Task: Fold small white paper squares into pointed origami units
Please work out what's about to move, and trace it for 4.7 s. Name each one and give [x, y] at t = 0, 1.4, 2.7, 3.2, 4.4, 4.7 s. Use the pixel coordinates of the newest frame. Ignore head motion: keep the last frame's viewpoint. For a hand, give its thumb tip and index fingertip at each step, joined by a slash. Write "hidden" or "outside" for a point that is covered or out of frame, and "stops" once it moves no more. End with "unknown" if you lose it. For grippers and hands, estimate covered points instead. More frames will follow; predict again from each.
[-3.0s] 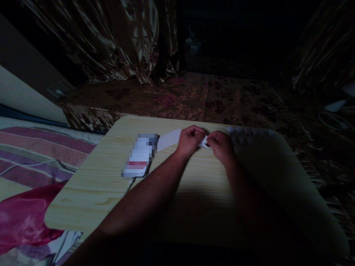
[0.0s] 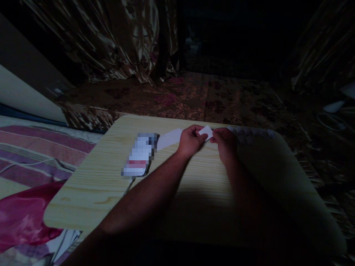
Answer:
left hand: [209, 135]/[205, 131] [208, 136]/[205, 130] [208, 140]/[205, 139] [208, 139]/[205, 140] [209, 136]/[204, 138] [207, 132]/[202, 136]
right hand: [213, 131]/[214, 132] [209, 134]/[210, 134] [210, 134]/[211, 135] [210, 135]/[211, 135] [207, 138]/[210, 135] [208, 135]/[210, 136]

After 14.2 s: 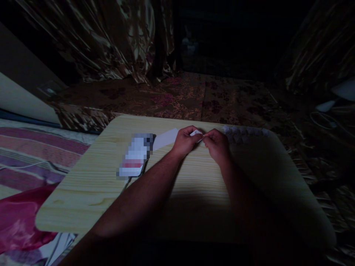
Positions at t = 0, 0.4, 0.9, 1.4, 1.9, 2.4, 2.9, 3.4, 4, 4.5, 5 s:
small folded white paper: [196, 134] [196, 134] [196, 134] [199, 132] [202, 129] [201, 129] [205, 130] stops
left hand: [203, 136]/[201, 136] [203, 136]/[201, 137] [201, 133]/[200, 137] [204, 137]/[199, 133] [204, 136]/[199, 128] [204, 137]/[199, 129] [206, 141]/[201, 138] [206, 141]/[200, 142] stops

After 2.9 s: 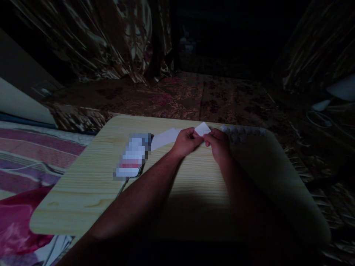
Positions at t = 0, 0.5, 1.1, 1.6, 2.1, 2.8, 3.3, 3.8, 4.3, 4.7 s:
small folded white paper: [202, 129] [202, 130] [202, 131] [203, 131] [203, 131] [204, 130] [203, 133] [199, 138] [200, 135] [197, 134]
left hand: [204, 140]/[199, 138] [204, 140]/[198, 141] [204, 141]/[199, 142] [204, 141]/[198, 142] [204, 141]/[199, 142] [201, 134]/[197, 135] [200, 132]/[197, 134] [199, 129]/[198, 130] [201, 132]/[198, 136] [196, 129]/[194, 134]
right hand: [204, 136]/[208, 140] [204, 136]/[205, 138] [203, 136]/[204, 137] [203, 135]/[203, 136] [203, 136]/[203, 137] [201, 135]/[202, 137] [204, 132]/[205, 135] [201, 134]/[202, 136] [203, 132]/[203, 134] [203, 134]/[202, 132]

